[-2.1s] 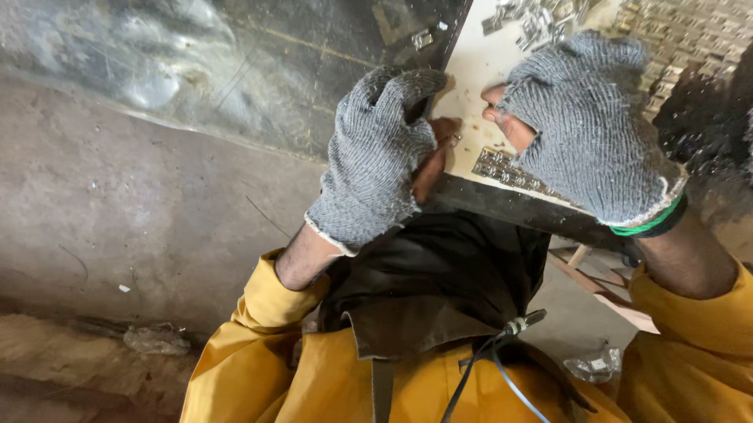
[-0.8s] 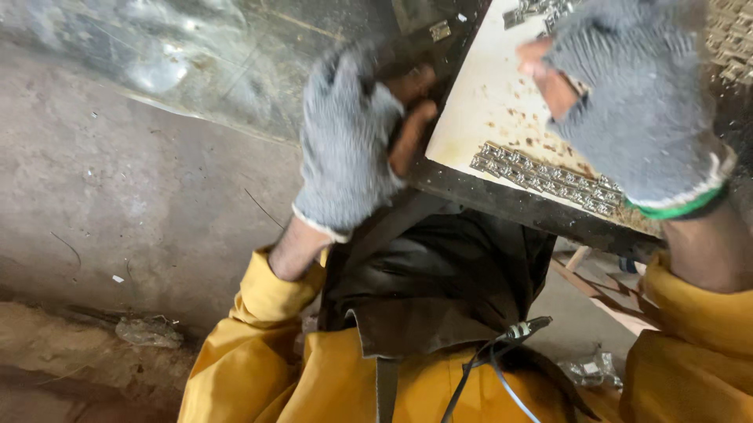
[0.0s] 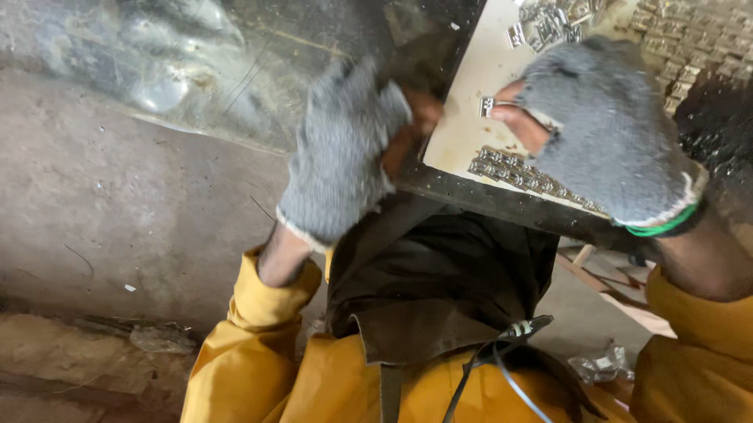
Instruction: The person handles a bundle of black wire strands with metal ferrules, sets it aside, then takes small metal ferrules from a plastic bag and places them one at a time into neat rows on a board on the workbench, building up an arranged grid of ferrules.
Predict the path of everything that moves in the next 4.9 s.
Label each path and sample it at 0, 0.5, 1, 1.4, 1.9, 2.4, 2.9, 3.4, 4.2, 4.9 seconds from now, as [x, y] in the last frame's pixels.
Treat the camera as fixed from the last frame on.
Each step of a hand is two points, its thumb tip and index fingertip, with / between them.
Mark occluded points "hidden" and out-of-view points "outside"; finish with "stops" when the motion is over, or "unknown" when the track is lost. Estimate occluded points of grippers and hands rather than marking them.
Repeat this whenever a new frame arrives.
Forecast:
small metal ferrule: [428, 79] [412, 91] [412, 91] [413, 115] [441, 145] [444, 143] [444, 142] [445, 149] [450, 160] [443, 160]
small metal ferrule: [486, 107] [471, 138] [474, 149] [474, 149] hidden hidden hidden hidden hidden hidden
small metal ferrule: [515, 35] [515, 35] [515, 35] [514, 33] [494, 64] [476, 94] [459, 121] [456, 122] [456, 151] [454, 147]
left hand: [433, 116]/[433, 109] [448, 161]/[435, 143] [450, 157]/[445, 131] [387, 128]/[400, 102] [411, 168]/[417, 150] [421, 149]/[439, 121] [430, 158]/[433, 133] [432, 162]/[433, 140] [437, 170]/[437, 151] [435, 152]/[432, 136]
right hand: [502, 122]/[515, 107] [476, 143]/[500, 133] [526, 107]/[540, 91] [514, 70]/[528, 58] [482, 112]/[504, 96] [476, 113]/[499, 88] [466, 127]/[493, 123] [462, 128]/[498, 125] [463, 147]/[482, 133] [564, 93]/[576, 81]

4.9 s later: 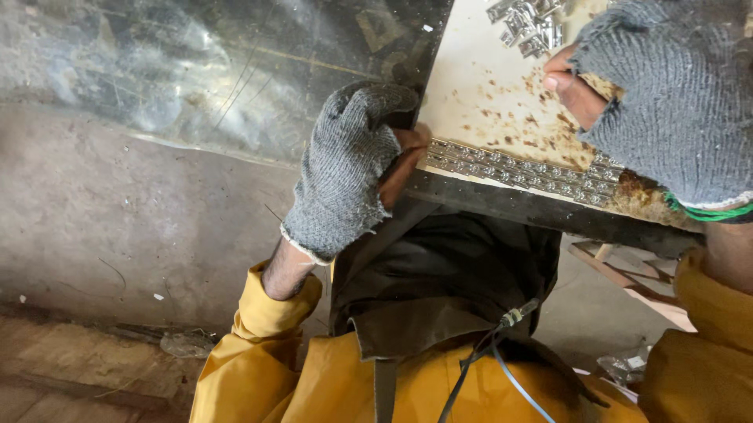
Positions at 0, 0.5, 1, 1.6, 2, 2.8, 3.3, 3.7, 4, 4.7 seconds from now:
small metal ferrule: hidden hidden [522, 75] [510, 85] [501, 87] [504, 106] [433, 117] [424, 143] stops
left hand: [421, 152]/[416, 137] [425, 148]/[424, 132] [479, 64]/[502, 20] [484, 83]/[467, 52] [472, 94]/[471, 65] [456, 112]/[442, 100] [410, 164]/[406, 151] [418, 168]/[411, 146] [420, 176]/[408, 155] [393, 195]/[421, 176]
right hand: [548, 85]/[560, 72] [556, 78]/[566, 68] [538, 99]/[551, 90] [526, 112]/[541, 86] [519, 111]/[535, 89] [517, 114]/[533, 101] [445, 127]/[458, 114] [454, 148]/[468, 131] [468, 197]/[493, 139] [480, 195]/[505, 144]

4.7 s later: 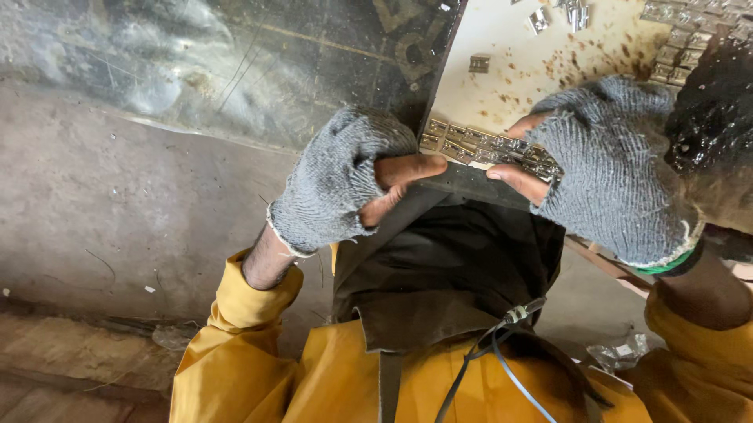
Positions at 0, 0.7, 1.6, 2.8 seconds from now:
small metal ferrule: [479, 65] [479, 65] [573, 106] [581, 155]
left hand: [403, 184]/[436, 164] [413, 103]/[435, 79] [513, 95]/[520, 72] [540, 146]/[544, 135]
right hand: [491, 184]/[520, 132] [508, 95]/[520, 77] [569, 122]/[582, 120] [584, 165]/[598, 155]

